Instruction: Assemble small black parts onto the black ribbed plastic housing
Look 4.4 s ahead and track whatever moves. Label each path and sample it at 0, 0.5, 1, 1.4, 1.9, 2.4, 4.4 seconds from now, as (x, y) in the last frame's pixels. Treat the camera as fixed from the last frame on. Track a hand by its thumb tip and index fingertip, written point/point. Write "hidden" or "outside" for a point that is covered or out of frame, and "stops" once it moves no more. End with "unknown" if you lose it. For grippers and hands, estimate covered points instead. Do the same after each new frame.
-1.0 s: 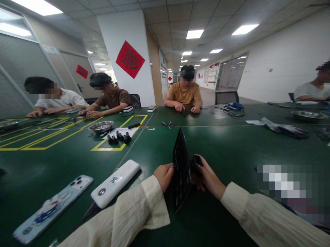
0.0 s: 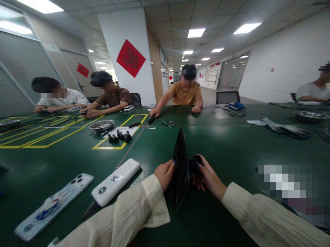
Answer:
black ribbed plastic housing: (181, 168) (181, 168) (180, 169) (181, 169) (182, 168) (182, 169) (168, 178)
right hand: (197, 162)/(194, 156) (197, 162)/(194, 156) (197, 162)/(194, 156) (197, 163)/(195, 155) (197, 162)/(194, 155) (197, 163)/(194, 156) (184, 168)/(193, 150)

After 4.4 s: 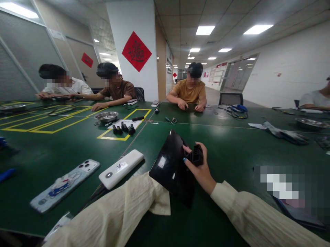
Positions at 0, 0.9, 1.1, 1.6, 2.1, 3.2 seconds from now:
black ribbed plastic housing: (173, 167) (184, 166) (182, 167) (180, 171) (175, 167) (175, 167)
small black block with metal bracket: (195, 156) (200, 151) (196, 150) (185, 154) (181, 153) (181, 153)
right hand: (187, 160)/(196, 145) (194, 158)/(200, 139) (191, 158)/(195, 139) (183, 162)/(183, 141) (175, 164)/(191, 141) (146, 177)/(155, 159)

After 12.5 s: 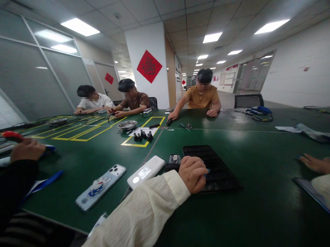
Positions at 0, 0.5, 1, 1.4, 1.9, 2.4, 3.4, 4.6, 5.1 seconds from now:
black ribbed plastic housing: (211, 169) (211, 169) (211, 169) (211, 169) (210, 167) (209, 167) (211, 165) (212, 160) (207, 156)
left hand: (203, 174)/(208, 173) (199, 167)/(200, 162) (171, 147)/(172, 140) (186, 152)/(187, 150) (192, 156)/(184, 166) (190, 160)/(182, 167) (195, 159)/(187, 170) (216, 178)/(197, 151) (205, 166)/(200, 149)

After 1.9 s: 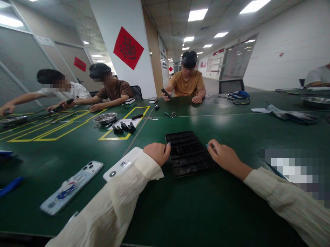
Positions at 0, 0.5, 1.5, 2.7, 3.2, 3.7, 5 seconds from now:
black ribbed plastic housing: (188, 153) (187, 153) (189, 152) (190, 146) (184, 143) (177, 138) (195, 162)
left hand: (170, 145)/(163, 155) (169, 149)/(162, 157) (173, 148)/(166, 159) (190, 163)/(173, 139) (179, 154)/(175, 137) (168, 150)/(164, 134) (201, 192)/(208, 183)
right hand: (209, 147)/(208, 148) (206, 151)/(202, 146) (208, 153)/(199, 141) (204, 152)/(200, 137) (203, 153)/(199, 141) (204, 154)/(200, 139) (215, 142)/(212, 131)

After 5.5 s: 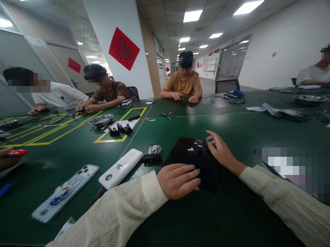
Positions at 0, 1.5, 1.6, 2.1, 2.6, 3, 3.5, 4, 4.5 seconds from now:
small black block with metal bracket: (153, 155) (153, 155) (153, 155) (162, 149) (177, 149) (185, 160) (186, 163) (187, 161) (189, 161)
left hand: (195, 190)/(199, 183) (164, 149)/(156, 137) (164, 157)/(158, 137) (163, 154)/(156, 131) (175, 159)/(171, 135) (182, 171)/(186, 147) (184, 176)/(188, 153) (184, 172)/(184, 145) (186, 172)/(183, 144)
right hand: (209, 142)/(206, 131) (204, 148)/(199, 138) (202, 152)/(197, 139) (197, 161)/(191, 143) (201, 155)/(194, 142) (196, 164)/(189, 161) (195, 165)/(189, 162) (196, 161)/(191, 161) (198, 161)/(193, 160)

